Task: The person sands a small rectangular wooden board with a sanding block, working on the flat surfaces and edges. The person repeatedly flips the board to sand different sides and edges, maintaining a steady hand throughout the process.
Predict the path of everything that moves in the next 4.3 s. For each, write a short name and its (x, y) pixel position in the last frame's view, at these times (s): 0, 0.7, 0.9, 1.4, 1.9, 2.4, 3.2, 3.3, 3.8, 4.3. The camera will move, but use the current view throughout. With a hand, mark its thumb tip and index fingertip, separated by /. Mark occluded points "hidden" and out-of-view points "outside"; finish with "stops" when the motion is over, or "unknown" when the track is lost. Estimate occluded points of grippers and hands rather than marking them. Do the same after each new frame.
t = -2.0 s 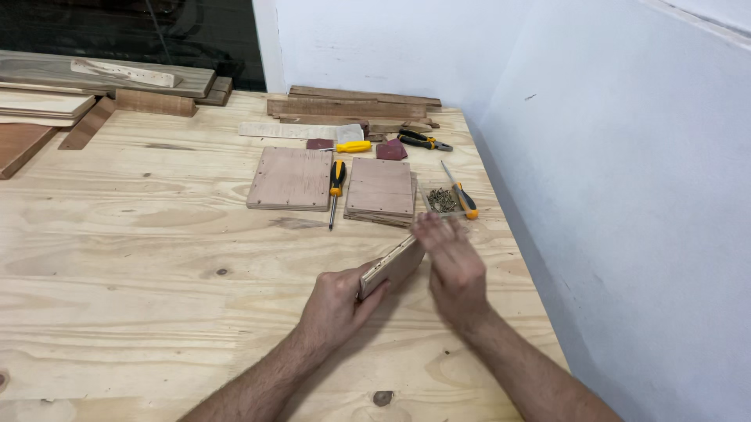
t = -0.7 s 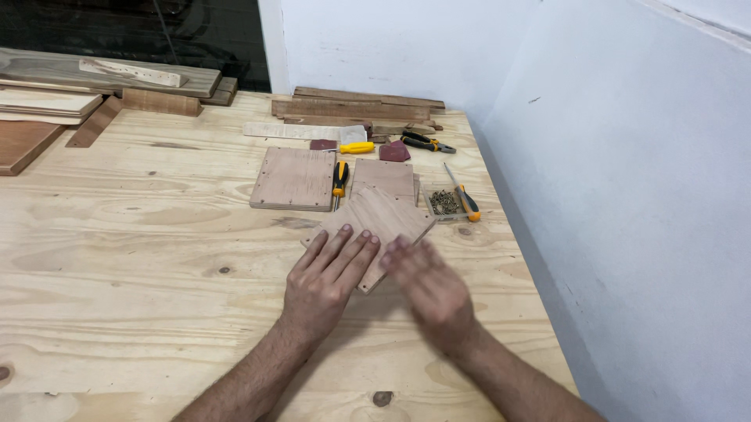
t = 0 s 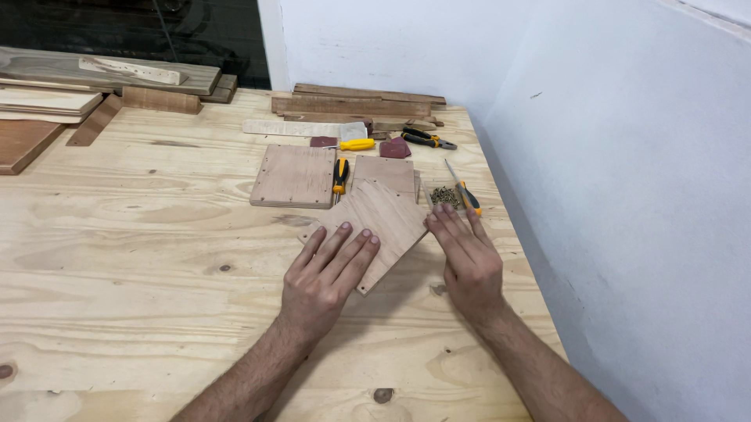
small rectangular plywood board: (366, 233) (400, 249) (398, 256) (403, 253) (364, 237) (363, 247) (351, 241) (347, 243) (370, 249) (389, 247)
small maroon sandpaper piece: (435, 216) (402, 245) (405, 241) (371, 267) (366, 280) (365, 277) (356, 284) (399, 234) (410, 227) (380, 257)
left hand: (365, 262)/(378, 241) (366, 288)/(383, 254) (393, 287)/(388, 259) (372, 281)/(384, 264) (326, 231)/(342, 246) (323, 231)/(332, 237) (311, 237)/(323, 233) (309, 236)/(321, 231) (358, 252)/(351, 256) (378, 279)/(372, 243)
right hand: (446, 235)/(427, 218) (402, 276)/(391, 262) (418, 267)/(399, 249) (379, 306)/(359, 289) (367, 312)/(353, 304) (365, 308)/(355, 302) (358, 316)/(348, 302) (407, 257)/(393, 240) (425, 247)/(405, 230) (389, 282)/(374, 269)

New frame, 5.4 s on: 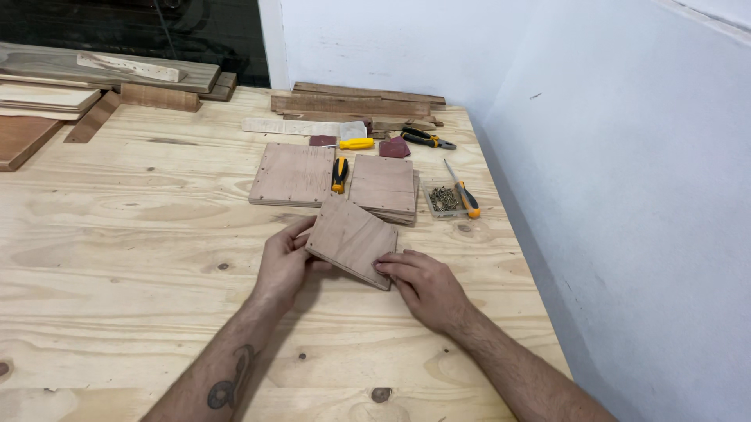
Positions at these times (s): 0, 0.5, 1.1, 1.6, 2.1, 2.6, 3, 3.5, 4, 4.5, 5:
small rectangular plywood board: (353, 240) (363, 237) (394, 187) (390, 183) stops
square plywood board with drilled holes: (292, 173) (292, 173) (292, 173) (292, 173) (299, 176) (307, 165) (315, 164) (335, 243) (366, 293) (354, 324) (352, 296)
small maroon sandpaper piece: (381, 266) (427, 238) (440, 234) (434, 241) (430, 247) (429, 248) (430, 246) (443, 226) (450, 220) (429, 242) (393, 271)
left hand: (319, 243)/(319, 218) (330, 233)/(331, 229) (392, 230)/(392, 227) (400, 214)/(387, 173) (317, 187)/(259, 172) (338, 194)/(282, 132) (290, 144)/(285, 138) (299, 218)/(303, 221) (329, 263)/(335, 269) (338, 268)/(333, 288) (301, 233)/(327, 241)
right hand: (392, 276)/(375, 268) (444, 241)/(426, 234) (450, 234)/(438, 224) (446, 241)/(432, 233) (441, 244)/(427, 239) (440, 245)/(427, 239) (443, 244)/(429, 237) (455, 229)/(442, 219) (465, 227)/(450, 220) (447, 245)/(431, 238) (404, 292)/(390, 283)

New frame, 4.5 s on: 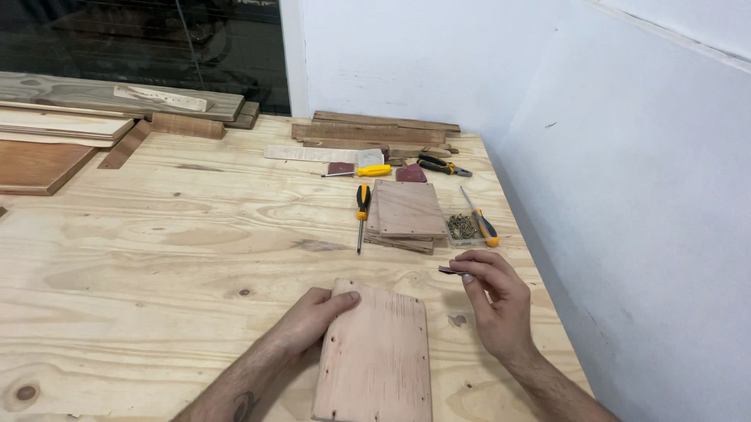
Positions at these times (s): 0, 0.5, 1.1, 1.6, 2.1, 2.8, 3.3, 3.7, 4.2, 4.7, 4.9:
square plywood board with drilled holes: (374, 354) (372, 325) (375, 325) (375, 324) (375, 322) (376, 323) (372, 328) (375, 326) (385, 327) stops
small maroon sandpaper piece: (451, 271) (413, 300) (412, 342) (432, 309) (426, 315) (404, 351) (430, 314) (423, 307) (426, 298) (404, 323) (389, 345)
left hand: (357, 295)/(352, 316) (322, 260)/(346, 268) (348, 289)/(342, 268) (352, 286)/(339, 266) (351, 287)/(341, 271) (350, 288)/(342, 276) (353, 296)/(344, 283) (337, 288)/(348, 260) (342, 294)/(358, 268) stops
right hand: (468, 274)/(452, 267) (425, 322)/(411, 312) (423, 365)/(405, 353) (439, 328)/(426, 319) (423, 341)/(413, 326) (416, 373)/(396, 366) (437, 333)/(424, 324) (430, 327)/(416, 318) (439, 317)/(419, 306) (415, 344)/(396, 333) (396, 372)/(385, 361)

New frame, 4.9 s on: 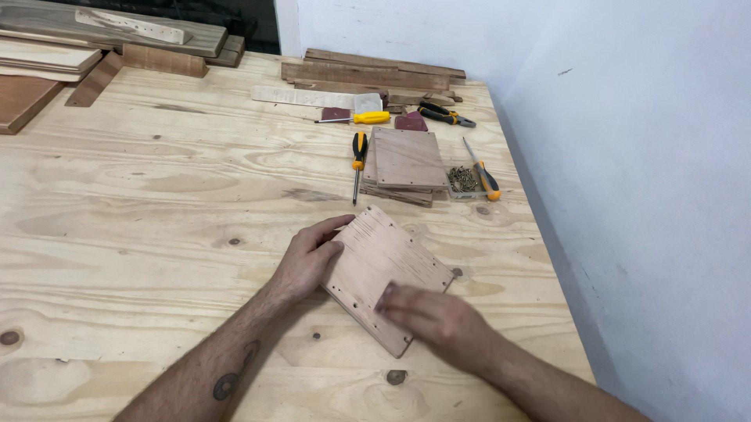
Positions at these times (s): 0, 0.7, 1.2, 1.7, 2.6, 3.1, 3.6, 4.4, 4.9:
small maroon sandpaper piece: (386, 297) (376, 308) (373, 308) (407, 257) (418, 246) (393, 273) (370, 310) (360, 280) (350, 291)
left hand: (337, 247)/(354, 220) (337, 246)/(355, 219) (344, 252)/(361, 224) (345, 253)/(362, 224) (345, 253)/(365, 224) (345, 252)/(364, 224) (323, 213)/(358, 220) (302, 210)/(345, 218) (297, 207)/(343, 217)
right hand: (393, 322)/(381, 312) (384, 337)/(368, 325) (388, 339)/(368, 329) (415, 279)/(399, 269) (426, 267)/(410, 255) (404, 297)/(383, 285) (381, 345)/(361, 333) (374, 304)/(353, 297) (363, 320)/(341, 310)

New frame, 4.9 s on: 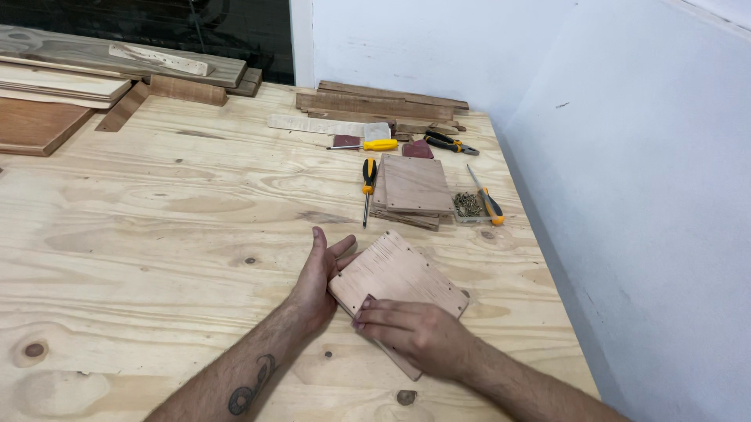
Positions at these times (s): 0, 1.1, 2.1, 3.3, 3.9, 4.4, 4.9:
small maroon sandpaper piece: (364, 309) (362, 248) (428, 343) (386, 341) (407, 270) (385, 240) (410, 262)
left hand: (313, 228)/(355, 239) (301, 224)/(352, 237) (302, 226)/(357, 236) (307, 228)/(361, 241) (308, 227)/(360, 240) (304, 224)/(358, 235) (339, 256)/(363, 233)
right hand: (376, 338)/(355, 328) (367, 269)/(353, 261) (441, 370)/(421, 359) (395, 372)/(376, 359) (425, 291)/(395, 277) (390, 254)/(380, 247) (420, 281)/(402, 273)

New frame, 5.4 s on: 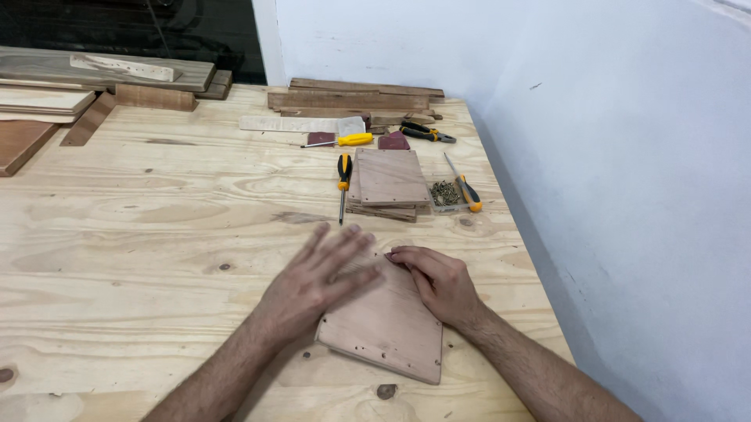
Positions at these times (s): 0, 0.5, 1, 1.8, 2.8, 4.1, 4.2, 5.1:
square plywood board with drilled holes: (383, 320) (405, 289) (391, 256) (387, 255) (385, 251) (383, 249) stops
small maroon sandpaper piece: (393, 257) (454, 217) (403, 222) (411, 227) (386, 249) (382, 254) (371, 249) (366, 246)
left hand: (351, 287)/(386, 271) (347, 316)/(388, 274) (368, 286)/(376, 253) (364, 283)/(368, 268) (365, 280)/(375, 250) (361, 279)/(369, 252) (362, 280)/(369, 252) (350, 284)/(359, 261)
right hand: (409, 262)/(389, 256) (467, 235)/(461, 221) (412, 256)/(398, 227) (384, 282)/(408, 218) (362, 326)/(372, 261) (368, 322)/(379, 243) (352, 328)/(364, 244) (340, 322)/(351, 253)

